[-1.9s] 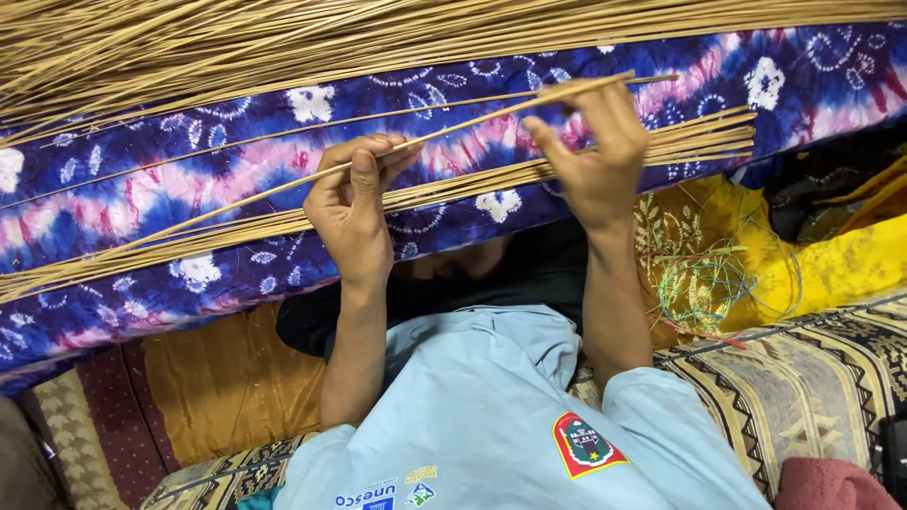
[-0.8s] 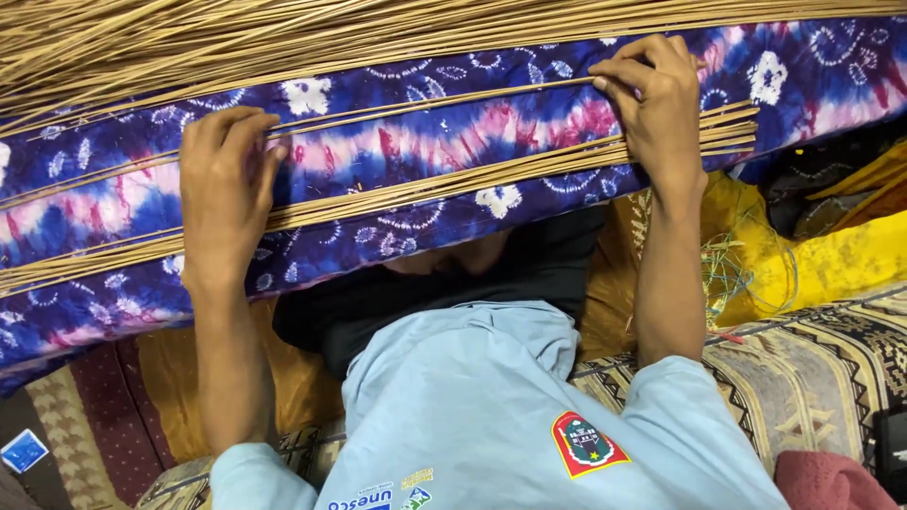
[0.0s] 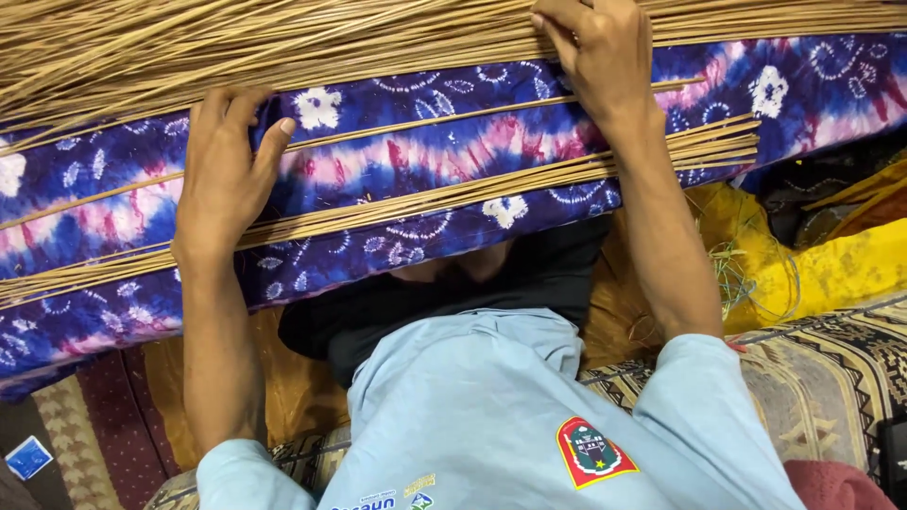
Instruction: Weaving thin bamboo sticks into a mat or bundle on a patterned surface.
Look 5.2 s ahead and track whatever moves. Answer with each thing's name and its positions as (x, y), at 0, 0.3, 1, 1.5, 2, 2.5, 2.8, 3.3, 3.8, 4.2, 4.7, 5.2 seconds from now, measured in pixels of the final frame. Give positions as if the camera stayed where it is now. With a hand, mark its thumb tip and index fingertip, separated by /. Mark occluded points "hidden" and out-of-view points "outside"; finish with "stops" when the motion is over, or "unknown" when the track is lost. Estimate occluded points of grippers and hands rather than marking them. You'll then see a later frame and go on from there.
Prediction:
thin bamboo stick: hidden (481, 59) (502, 115) (574, 131) (569, 129) (546, 127) (537, 133) (509, 150) (513, 153) (506, 133) (500, 133) (486, 158)
left hand: (289, 125)/(271, 91) (162, 93)/(175, 61) (305, 184)/(327, 181) (273, 207)/(291, 194) (305, 235)/(306, 195) (299, 233)/(322, 237) (294, 243)/(316, 221) (287, 216)/(320, 211) (326, 192)/(353, 188) (318, 200)/(352, 189) (349, 192)/(346, 172) (352, 173)/(361, 176)
right hand: (535, 16)/(537, 6) (571, 19)/(571, 7) (457, 117)/(443, 116) (438, 160)/(412, 174) (463, 158)/(440, 178) (451, 156)/(429, 176) (430, 173)/(410, 192) (389, 182)/(373, 198) (396, 174)/(376, 157) (422, 160)/(393, 150) (416, 155)/(390, 147) (431, 160)/(417, 140)

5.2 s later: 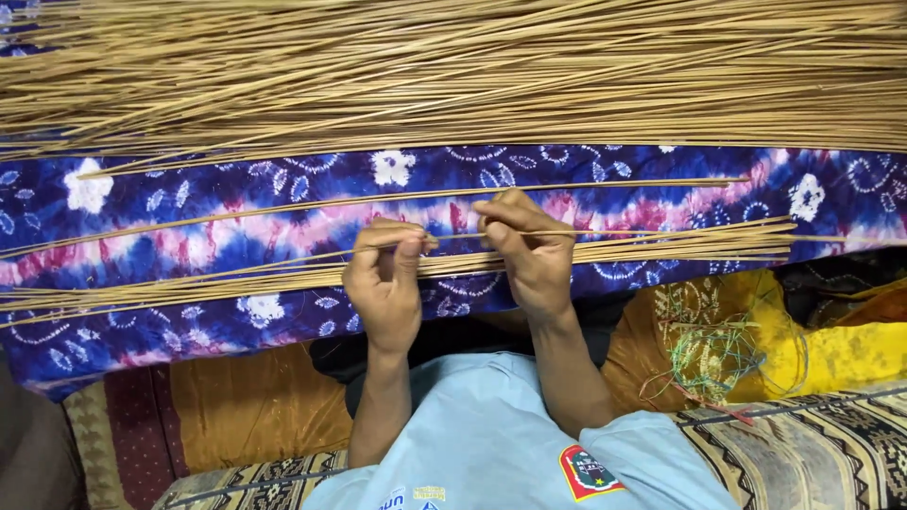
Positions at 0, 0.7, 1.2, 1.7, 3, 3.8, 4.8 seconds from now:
thin bamboo stick: (539, 232) (490, 229) (460, 232) (462, 235) (465, 233) (461, 238) (469, 240)
left hand: (416, 231)/(422, 234) (423, 230)/(425, 237) (442, 239)/(454, 231) (426, 238)/(447, 234) (410, 242)/(427, 237) (433, 245)/(445, 239) (433, 248)/(445, 240)
right hand: (487, 227)/(476, 207) (498, 226)/(487, 225) (480, 226)/(473, 238) (462, 242)/(461, 252) (469, 239)/(468, 229) (479, 239)/(469, 235) (477, 235)/(461, 246)

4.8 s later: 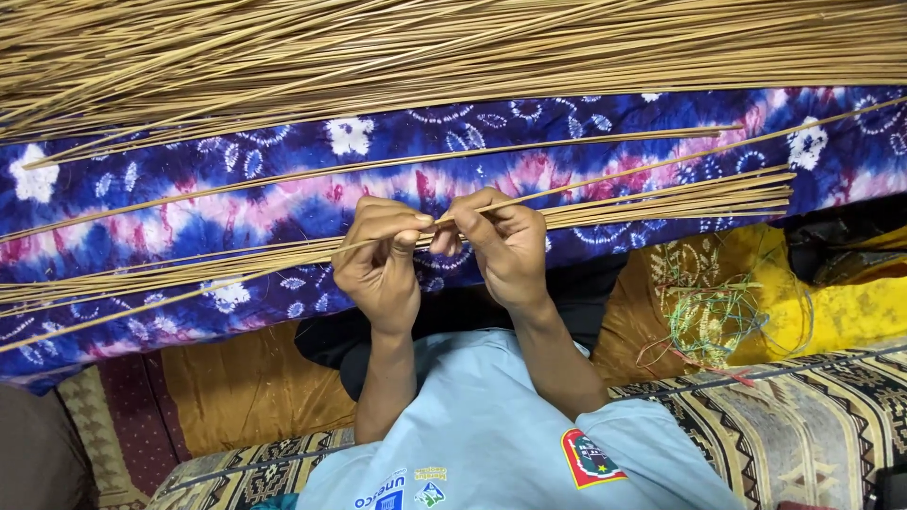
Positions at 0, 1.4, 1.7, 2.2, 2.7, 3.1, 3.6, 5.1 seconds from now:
left hand: (414, 231)/(428, 220) (420, 232)/(432, 224) (402, 232)/(418, 221) (432, 226)/(439, 222) (419, 226)/(426, 218) (423, 225)/(433, 218) (411, 221)/(422, 217) (424, 237)/(433, 229)
right hand: (463, 212)/(447, 224) (446, 225)/(448, 223) (463, 220)/(450, 202) (463, 211)/(449, 217) (500, 205)/(477, 220) (496, 209)/(472, 225) (509, 216)/(491, 181) (502, 216)/(493, 232)

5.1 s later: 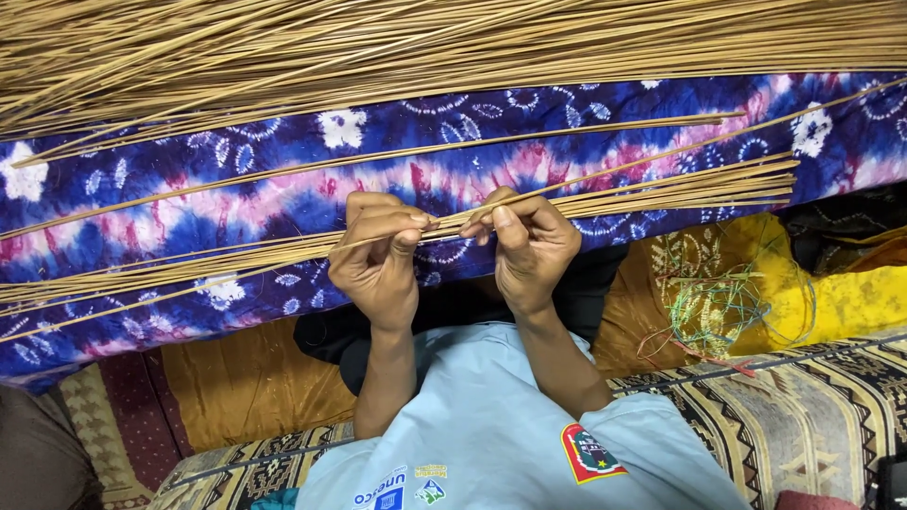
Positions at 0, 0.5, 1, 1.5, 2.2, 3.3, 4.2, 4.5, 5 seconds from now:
left hand: (417, 232)/(427, 223) (409, 225)/(420, 217) (423, 223)/(431, 218) (402, 218)/(414, 211) (403, 225)/(418, 222) (405, 215)/(417, 213) (412, 204)/(419, 206) (412, 208)/(428, 213) (419, 209)/(433, 212)
right hand: (498, 209)/(489, 225) (504, 209)/(492, 204) (517, 199)/(508, 213) (511, 209)/(499, 232) (495, 215)/(488, 209) (514, 185)/(492, 185) (514, 186)/(499, 157) (509, 190)/(495, 165) (504, 191)/(499, 159)

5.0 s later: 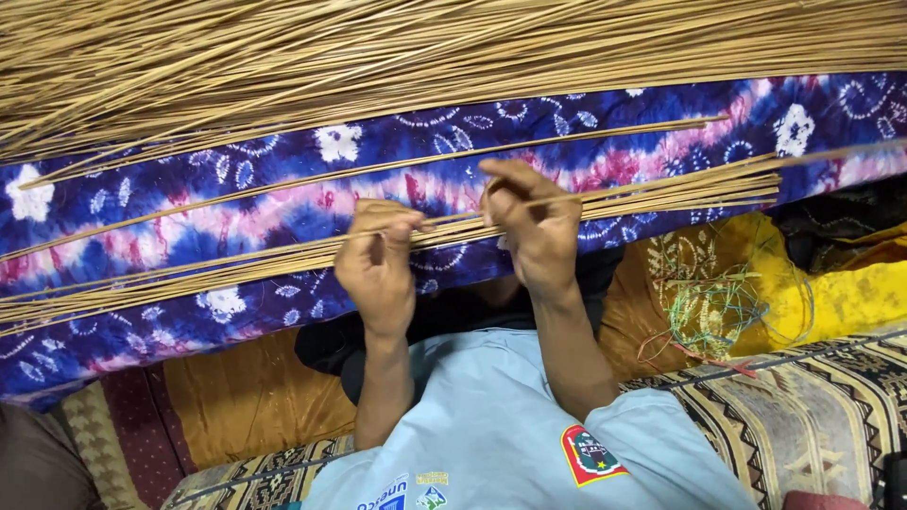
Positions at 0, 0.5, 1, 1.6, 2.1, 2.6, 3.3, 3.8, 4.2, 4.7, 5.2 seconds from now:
thin bamboo stick: (437, 221) (432, 223) (422, 223) (400, 227) (396, 232) (392, 231) (388, 232) (379, 250) (368, 268) (362, 236) (347, 237)
left hand: (407, 218)/(422, 220) (428, 218)/(439, 219) (415, 219)/(429, 219) (405, 224)/(420, 221) (390, 236)/(411, 228) (417, 222)/(423, 222) (407, 227)/(421, 229) (422, 237)/(438, 233) (434, 248)/(447, 245) (433, 218)/(447, 220) (436, 214)/(440, 221)
right hand: (491, 198)/(485, 168) (475, 206)/(473, 185) (473, 212)/(467, 212) (558, 190)/(472, 213) (486, 207)/(465, 224) (503, 200)/(484, 206) (471, 226)/(468, 220) (489, 211)/(475, 220) (567, 194)/(483, 230) (496, 204)/(497, 174) (483, 203)/(489, 170)

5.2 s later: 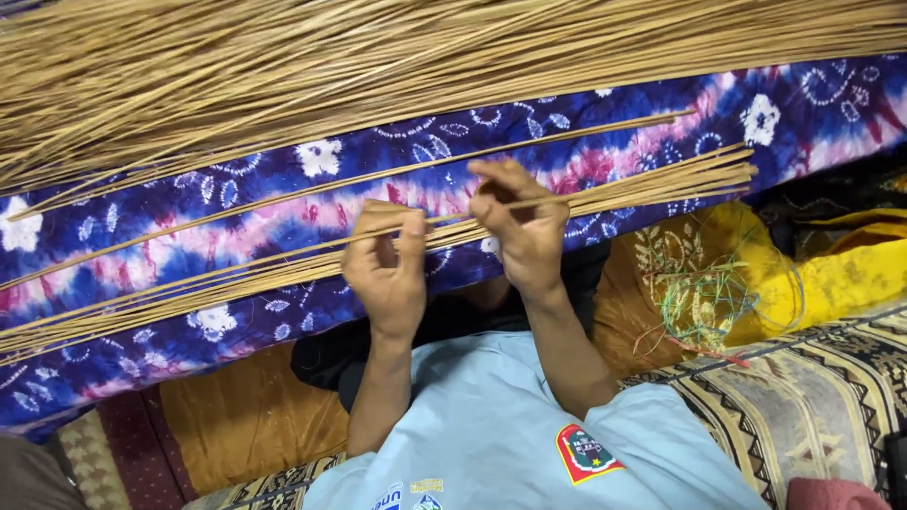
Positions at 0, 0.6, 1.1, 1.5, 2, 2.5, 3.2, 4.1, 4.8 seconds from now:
thin bamboo stick: (333, 244) (311, 250) (298, 251) (284, 268) (278, 273) (277, 267) (268, 288) (268, 282) (272, 275)
left hand: (419, 216)/(425, 223) (429, 209)/(434, 221) (425, 213)/(427, 216) (437, 216)/(437, 216) (423, 231)/(434, 230) stops
right hand: (466, 202)/(470, 170) (488, 197)/(494, 163) (512, 181)/(500, 161) (530, 176)/(522, 177) (532, 187)/(509, 203) (533, 202)/(502, 205) (515, 200)/(508, 209) (510, 195)/(507, 201) (507, 210)/(509, 216)

